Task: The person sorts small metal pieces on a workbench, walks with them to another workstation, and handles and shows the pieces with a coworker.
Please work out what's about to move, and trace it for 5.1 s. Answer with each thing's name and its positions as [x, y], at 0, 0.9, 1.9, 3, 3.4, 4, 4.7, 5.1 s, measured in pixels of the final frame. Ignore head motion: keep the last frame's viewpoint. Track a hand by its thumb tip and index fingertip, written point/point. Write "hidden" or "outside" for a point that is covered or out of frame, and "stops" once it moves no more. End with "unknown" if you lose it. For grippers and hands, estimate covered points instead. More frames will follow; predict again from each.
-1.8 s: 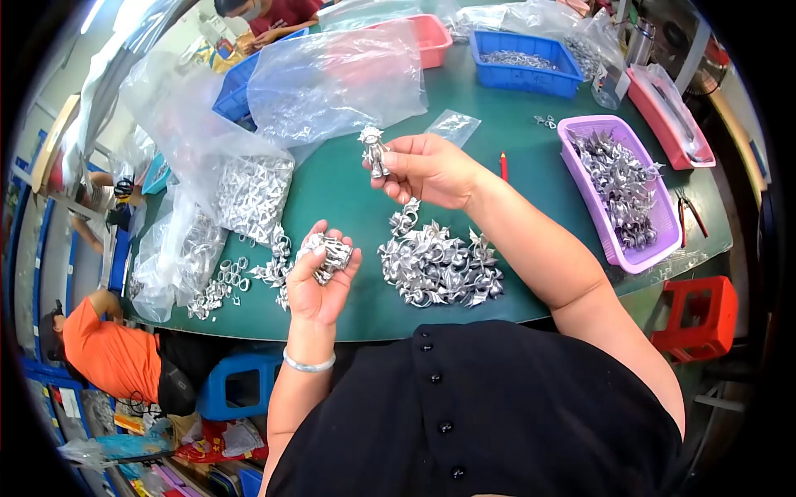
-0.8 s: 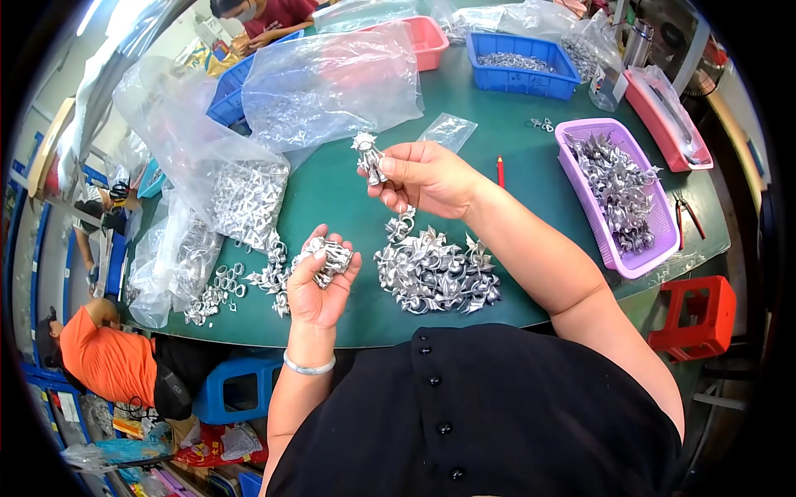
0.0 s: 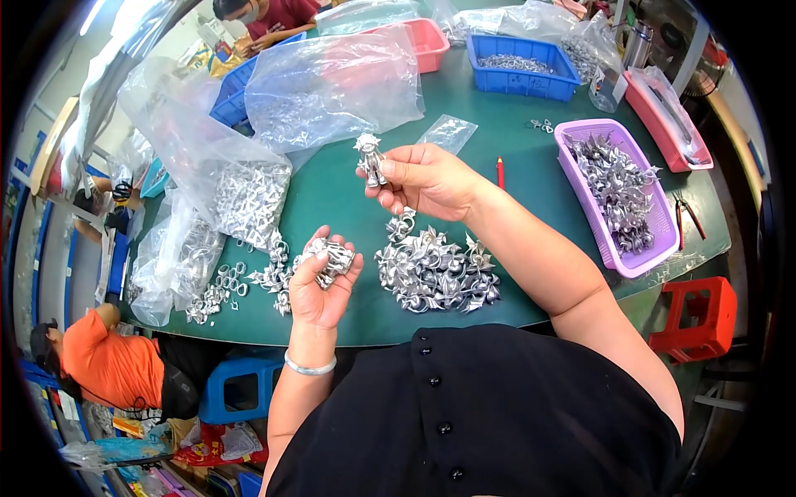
silver metal figurine: [371, 160] [371, 165] [353, 183] hidden hidden hidden hidden hidden
bunch of silver metal figurines: hidden hidden [330, 245] [336, 230] [347, 191] [359, 200] [368, 204] [368, 204]
small clear zip bag: [446, 134] [446, 134] [446, 134] [429, 139] [416, 142] [399, 156] [394, 160] [399, 156]
right hand: [383, 162]/[363, 172] [381, 165]/[369, 181] [365, 200]/[366, 196] [430, 158]/[436, 142] [427, 152]/[429, 152] [417, 164]/[418, 163] stops

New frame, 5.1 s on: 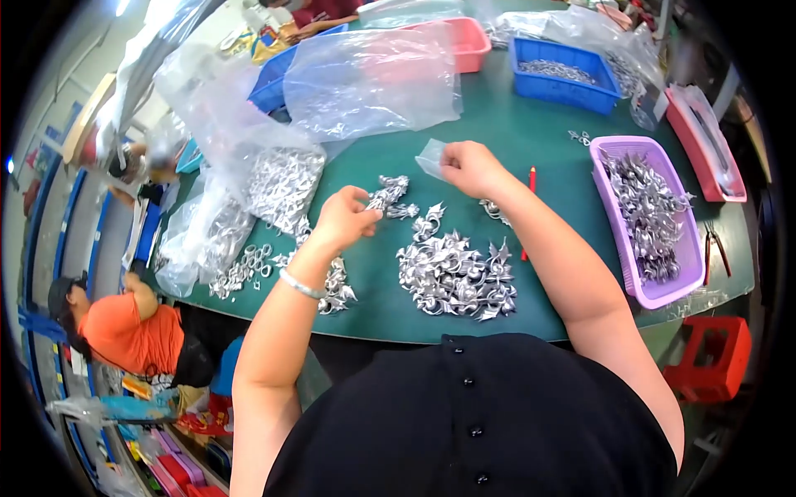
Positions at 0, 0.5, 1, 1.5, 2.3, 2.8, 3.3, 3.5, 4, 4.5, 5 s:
small clear zip bag: [433, 158] [429, 167] [431, 167] [442, 151] [454, 147] [454, 150] [463, 156] [460, 177] [457, 160] [456, 163] [463, 168]
silver metal figurine: [377, 204] [424, 167] [422, 178] [433, 143] [444, 141] hidden hidden hidden hidden hidden hidden
silver metal figurine: hidden hidden hidden hidden hidden hidden hidden hidden hidden [411, 183] [460, 147]
left hand: [380, 215]/[369, 200] [423, 178]/[415, 164] [420, 184]/[414, 171] [434, 145]/[429, 132] [438, 147]/[441, 133] [435, 153]/[446, 143] [452, 130]/[467, 124] [448, 126]/[460, 120] [417, 183]/[421, 170] [408, 214]/[407, 203] [458, 158]/[449, 148]
right hand: [446, 169]/[447, 170] [438, 174]/[437, 172] [445, 165]/[443, 166] [453, 150]/[451, 149] [456, 139]/[457, 144] [463, 141]/[460, 141] [482, 128]/[476, 125] [477, 138]/[470, 133] [485, 150]/[472, 139] [482, 154]/[469, 143] [472, 148]/[468, 144]

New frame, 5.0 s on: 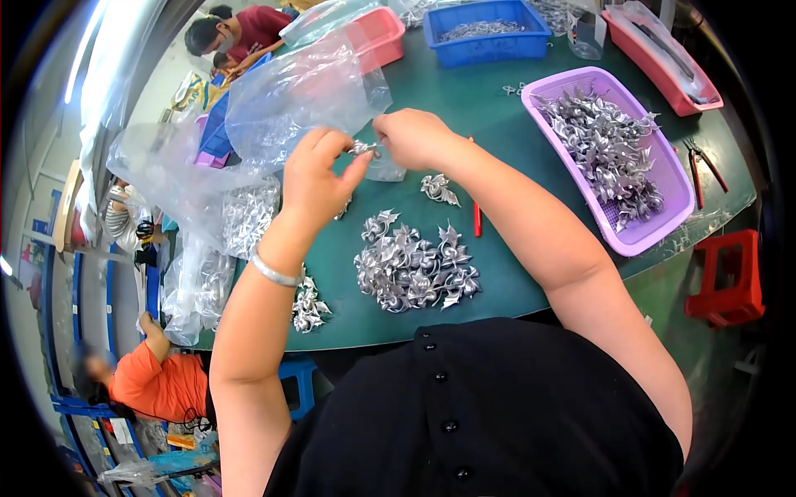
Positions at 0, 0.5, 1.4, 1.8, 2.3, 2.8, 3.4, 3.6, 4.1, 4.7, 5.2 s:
small clear zip bag: [387, 163] [386, 163] [378, 162] [381, 151] [396, 149] [393, 140] [394, 147] stops
silver metal figurine: hidden hidden [320, 175] [334, 150] [338, 149] [345, 147] [368, 140] [370, 138] hidden hidden hidden
silver metal figurine: hidden hidden hidden hidden hidden hidden hidden hidden hidden [347, 200] [341, 160]
left hand: [364, 158]/[349, 153] [366, 159]/[361, 154] [313, 181]/[312, 173] [321, 162]/[323, 146] [325, 160]/[327, 144] [331, 158]/[333, 142] [353, 152]/[354, 132] [361, 145]/[360, 129] [374, 147]/[378, 134] [346, 216]/[337, 210] [334, 164]/[327, 157]
right hand: [389, 141]/[386, 138] [393, 147]/[383, 140] [386, 142]/[381, 140] [382, 131]/[380, 129] [402, 129]/[396, 123] [394, 109]/[392, 108] [389, 125]/[388, 124] [390, 126]/[389, 126] [386, 129]/[385, 128] [392, 127]/[391, 127] [394, 128]/[391, 127]

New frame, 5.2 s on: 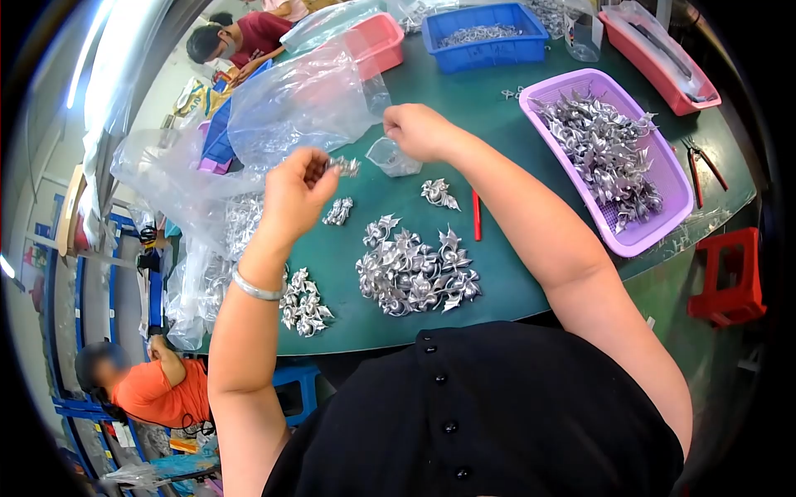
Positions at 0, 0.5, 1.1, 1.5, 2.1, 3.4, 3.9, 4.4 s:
bunch of silver metal figurines: [337, 211] [337, 211] [337, 211] [337, 211] [337, 210] [384, 151] [375, 136] [381, 148]
small clear zip bag: [393, 157] [402, 163] [392, 179] [388, 171] [383, 169] [393, 171] stops
left hand: [334, 170]/[327, 164] [385, 161]/[387, 152] [362, 161]/[366, 163] [362, 168]/[363, 166] [347, 223]/[327, 210] [354, 155]/[364, 149] [348, 150]/[351, 139] [359, 159]/[367, 152]
right hand: [393, 134]/[391, 133] [392, 138]/[390, 133] [385, 137]/[382, 132] [370, 143]/[370, 139] [370, 161]/[383, 152] [400, 164]/[395, 150] [398, 158]/[394, 147] [396, 157]/[389, 148]

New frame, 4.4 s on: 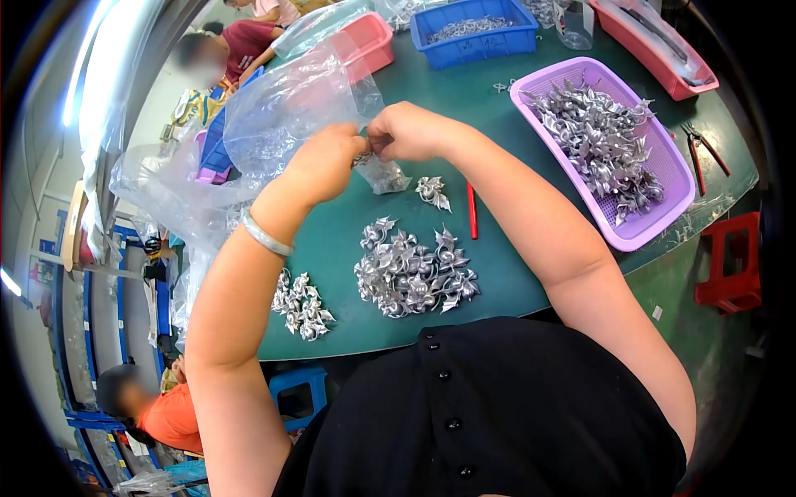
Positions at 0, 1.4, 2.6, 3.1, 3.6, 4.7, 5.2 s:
small clear zip bag: [384, 173] [358, 187] [359, 207] [353, 204] [216, 396] hidden hidden
left hand: [349, 164]/[357, 156] [330, 188]/[329, 182] [346, 194]/[342, 193] [345, 197]/[336, 197] [203, 396]/[200, 399] unknown
right hand: [387, 160]/[379, 151] [366, 171]/[362, 164] [367, 188]/[368, 181] [359, 186]/[354, 181] [251, 270]/[242, 266] [228, 434]/[225, 433] unknown

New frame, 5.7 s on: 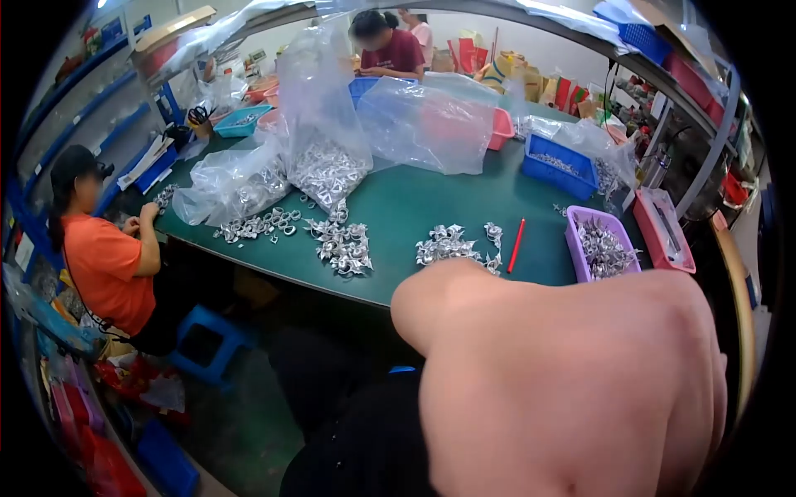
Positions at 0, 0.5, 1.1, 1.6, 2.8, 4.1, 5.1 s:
pile of silver metal ornaments: [448, 247] [448, 247] [448, 247] [448, 247] [457, 249] [455, 256] [480, 224]
large clear plastic bag: [425, 127] [425, 127] [425, 127] [425, 127] [425, 127] [426, 128] [444, 142]
left hand: [115, 495]/outside [97, 456]/[102, 459] [244, 273]/[243, 279] [447, 296]/[451, 234] [459, 261]/[448, 215] [442, 170]/[442, 171] [426, 188]/[434, 188]
right hand: [583, 382]/[480, 422] [628, 344]/[570, 361] [674, 305]/[652, 296] [620, 265]/[630, 253] [459, 279]/[456, 221] [457, 276]/[454, 248] [477, 206]/[477, 199]

